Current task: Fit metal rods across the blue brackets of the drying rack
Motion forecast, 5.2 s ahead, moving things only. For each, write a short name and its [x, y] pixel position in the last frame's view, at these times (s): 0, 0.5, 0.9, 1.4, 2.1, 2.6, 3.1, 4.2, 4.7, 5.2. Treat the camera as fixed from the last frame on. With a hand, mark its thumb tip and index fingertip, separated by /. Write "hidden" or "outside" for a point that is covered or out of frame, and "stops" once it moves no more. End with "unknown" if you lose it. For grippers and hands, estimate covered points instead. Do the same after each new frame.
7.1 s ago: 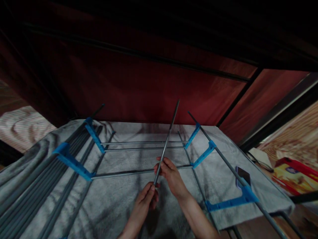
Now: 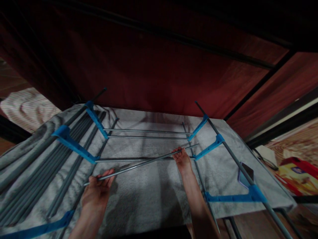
gray metal rod: [145, 163] [142, 164] [140, 166] [140, 167] [140, 169] [151, 172] [154, 167] [117, 144] [148, 100] [168, 111]
right hand: [183, 145]/[181, 149] [179, 149]/[178, 149] [178, 154]/[178, 153] [179, 159]/[181, 158] [179, 164]/[181, 161] [190, 171]/[192, 171] [193, 172]/[193, 170] [164, 180]/[162, 178] [168, 178]/[168, 176] [170, 175]/[171, 172]

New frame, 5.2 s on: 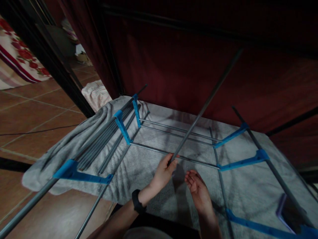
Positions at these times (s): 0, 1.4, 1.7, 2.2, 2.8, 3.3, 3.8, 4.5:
gray metal rod: [202, 112] [184, 154] [175, 155] [173, 156] [179, 154] [211, 132] [175, 144] [164, 157]
left hand: [178, 160]/[179, 159] [152, 163]/[155, 162] [141, 163]/[143, 162] [143, 164]/[143, 162] [146, 161]/[145, 169] [164, 162]/[164, 165] [169, 153]/[167, 146] [151, 151]/[149, 152]
right hand: [192, 175]/[192, 172] [194, 150]/[193, 149] [192, 149]/[191, 149] [192, 150]/[192, 151] [190, 148]/[187, 147] [200, 146]/[197, 143] [190, 163]/[187, 158] [208, 172]/[204, 168]

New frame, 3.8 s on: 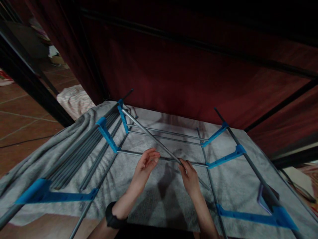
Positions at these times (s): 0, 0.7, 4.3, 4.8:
gray metal rod: [165, 148] [155, 163] [161, 152] [162, 154]
left hand: [158, 158]/[156, 151] [140, 157]/[138, 159] [157, 142]/[153, 147] [157, 149]/[156, 149]
right hand: [180, 166]/[177, 160] [198, 172]/[195, 168] unknown

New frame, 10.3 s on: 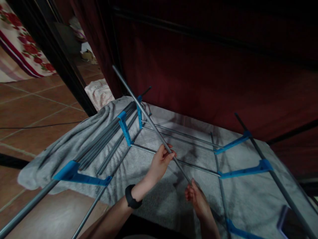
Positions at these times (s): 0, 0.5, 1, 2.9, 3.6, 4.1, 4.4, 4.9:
gray metal rod: [156, 130] [157, 126] [166, 125] [165, 153] [180, 172] [184, 176] stops
left hand: [176, 152]/[172, 149] [178, 157]/[174, 156] [178, 161]/[170, 161] [140, 113]/[129, 105] [140, 153]/[143, 153] [139, 161]/[146, 159] [147, 167]/[155, 163] [152, 168]/[159, 166]
right hand: [193, 179]/[188, 189] [182, 183]/[180, 183] [173, 186]/[174, 185] unknown

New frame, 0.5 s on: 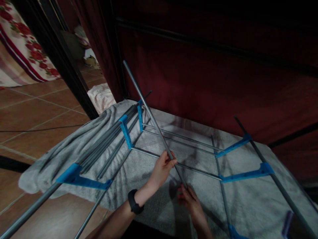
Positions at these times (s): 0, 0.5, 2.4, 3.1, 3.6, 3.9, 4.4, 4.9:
gray metal rod: [158, 129] [166, 128] [166, 156] [180, 175] [185, 179] [186, 180] [184, 180] [180, 178]
left hand: [178, 160]/[174, 159] [178, 164]/[171, 165] [141, 116]/[130, 108] [140, 156]/[143, 156] [139, 164]/[146, 162] [148, 170]/[155, 166] [152, 172]/[159, 170] [152, 170]/[156, 170]
right hand: [183, 187]/[181, 187] [173, 190]/[174, 189] unknown

